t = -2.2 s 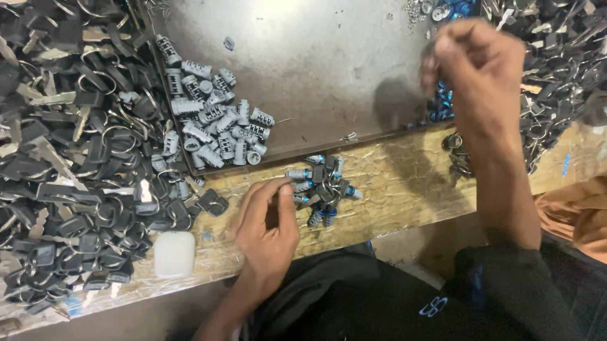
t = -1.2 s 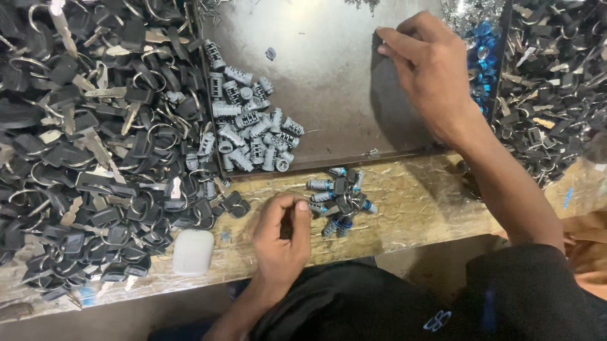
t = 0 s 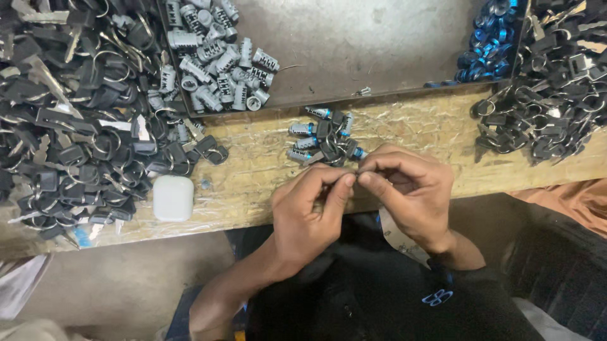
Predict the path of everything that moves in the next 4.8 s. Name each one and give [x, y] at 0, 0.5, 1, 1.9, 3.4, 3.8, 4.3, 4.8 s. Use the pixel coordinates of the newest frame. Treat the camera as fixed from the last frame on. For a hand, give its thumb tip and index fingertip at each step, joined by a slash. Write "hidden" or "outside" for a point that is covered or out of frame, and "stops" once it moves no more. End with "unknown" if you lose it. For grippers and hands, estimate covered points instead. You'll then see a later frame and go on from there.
grey lock cylinder: hidden hidden hidden hidden [336, 143] [344, 181] [336, 184] [317, 190]
left hand: [352, 176]/[347, 177] [299, 165]/[301, 166] [299, 159]/[302, 163] [325, 181]/[332, 179] [307, 168]/[317, 179] [324, 177]/[330, 184] [327, 184]/[320, 185] [316, 192]/[311, 183]
right hand: [364, 177]/[363, 171] [436, 18]/[436, 3] [416, 8]/[421, 6] [338, 189]/[348, 183] [344, 138]/[337, 115] [350, 184]/[348, 166] [352, 192]/[343, 173] [336, 200]/[348, 180]

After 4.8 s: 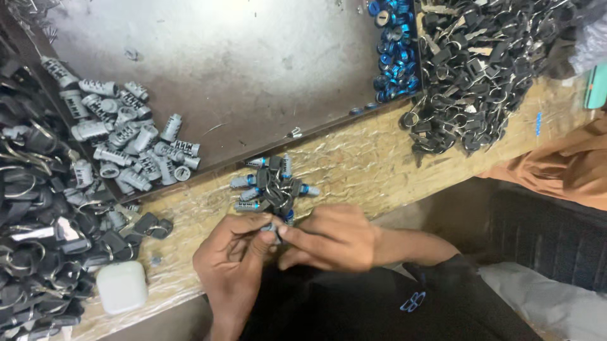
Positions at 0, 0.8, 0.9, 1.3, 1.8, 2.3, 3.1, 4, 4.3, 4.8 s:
bunch of black keys with blue-capped lock cylinders: [275, 188] [275, 188] [275, 188] [275, 188] [275, 188] [275, 188] [267, 203] [293, 200] [281, 193] [357, 140]
grey lock cylinder: [272, 231] [237, 222] [238, 219] [257, 224] [307, 265] [261, 248] [243, 239] [276, 224] [260, 218] [351, 81]
blue lock cap: hidden [353, 72] [353, 71] [339, 124] [309, 253] [264, 243] [248, 234] [282, 220] [270, 214] [372, 79]
left hand: [273, 233]/[267, 225] [240, 222]/[229, 213] [241, 223]/[228, 212] [259, 228]/[252, 220] [309, 259]/[302, 244] [265, 240]/[263, 228] [251, 240]/[252, 224] [277, 224]/[274, 208] [264, 219]/[257, 197] [243, 205]/[246, 198]
right hand: [293, 237]/[298, 216] [366, 75]/[366, 66] [372, 74]/[370, 60] [342, 129]/[340, 126] [316, 278]/[309, 246] [312, 220]/[283, 227] [285, 211]/[278, 205] [297, 213]/[285, 206] [284, 225]/[266, 208] [407, 65]/[391, 52]

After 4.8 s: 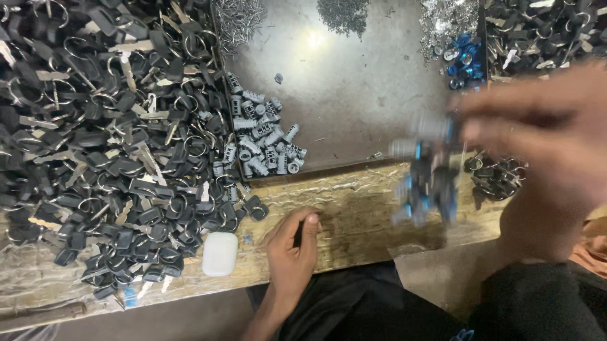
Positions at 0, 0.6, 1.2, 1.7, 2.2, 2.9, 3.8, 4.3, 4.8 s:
left hand: [313, 217]/[316, 212] [320, 221]/[322, 218] [344, 232]/[345, 228] [342, 218]/[342, 218] [341, 218]/[341, 222] [351, 235]/[351, 239] [345, 219]/[346, 222] [338, 208]/[335, 211] [330, 207]/[334, 212]
right hand: [484, 120]/[470, 108] [418, 63]/[418, 55] [362, 232]/[360, 222] [386, 77]/[385, 69] [382, 73]/[385, 71] [367, 243]/[359, 238] [373, 198]/[369, 190] [280, 48]/[284, 41] [327, 143]/[335, 137]

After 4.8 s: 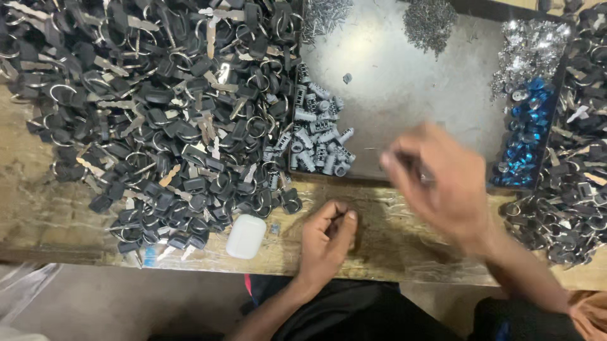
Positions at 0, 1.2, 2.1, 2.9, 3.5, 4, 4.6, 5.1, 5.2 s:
grey lock cylinder: [303, 73] hidden hidden [388, 249] [383, 254] [379, 262] [360, 240] stops
left hand: [357, 216]/[359, 222] [367, 255]/[374, 253] [358, 229]/[359, 232] [363, 238]/[372, 249] [366, 246]/[361, 247] [367, 263]/[361, 255] [349, 238]/[350, 233] [352, 242]/[352, 236] [348, 239]/[348, 233]
right hand: [379, 154]/[389, 151] [386, 262]/[401, 259] [303, 78]/[306, 56] [385, 252]/[390, 236] [378, 256]/[384, 242] [367, 261]/[380, 255] [496, 171]/[501, 169] [476, 172]/[479, 168] [463, 161]/[473, 163]

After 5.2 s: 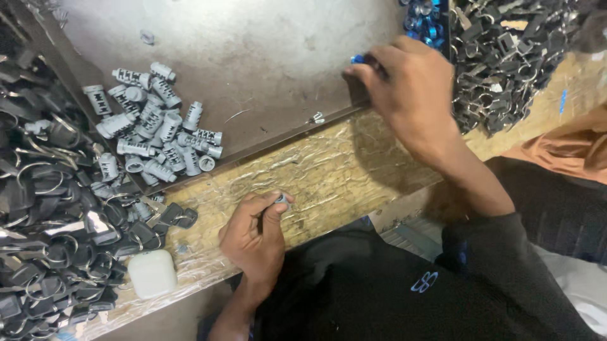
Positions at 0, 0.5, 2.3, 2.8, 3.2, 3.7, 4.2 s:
grey lock cylinder: [281, 201] [296, 220] hidden hidden hidden hidden hidden
blue lock cap: [358, 60] [309, 210] [285, 193] [287, 190] [291, 193] [290, 195] [285, 189]
left hand: [279, 200]/[276, 196] [291, 217]/[287, 214] [289, 191]/[289, 183] [293, 189]/[289, 181] [295, 191]/[294, 183] [295, 192]/[294, 185] [289, 188]/[288, 182]
right hand: [364, 58]/[375, 57] [319, 219]/[322, 206] unknown

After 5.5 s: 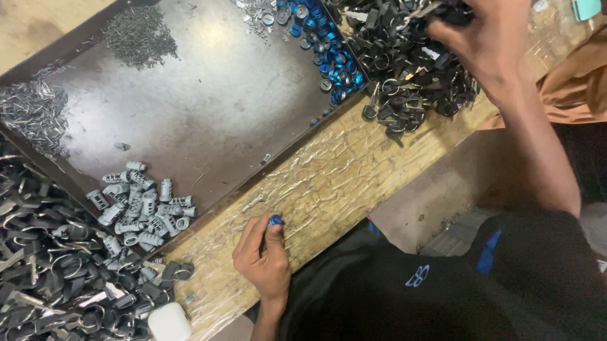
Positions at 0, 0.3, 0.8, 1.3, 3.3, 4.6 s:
grey lock cylinder: hidden hidden hidden [260, 237] [277, 210] [277, 210]
blue lock cap: [275, 221] [274, 221] [272, 227] [267, 233] [287, 205] [287, 205]
black-headed keys on a ring: hidden [436, 92] [329, 180] [289, 225] [304, 194] [304, 194]
left hand: [276, 219]/[274, 213] [274, 221]/[273, 214] [273, 226]/[277, 219] [271, 234]/[269, 225] [297, 235]/[303, 223] [272, 222]/[270, 223]

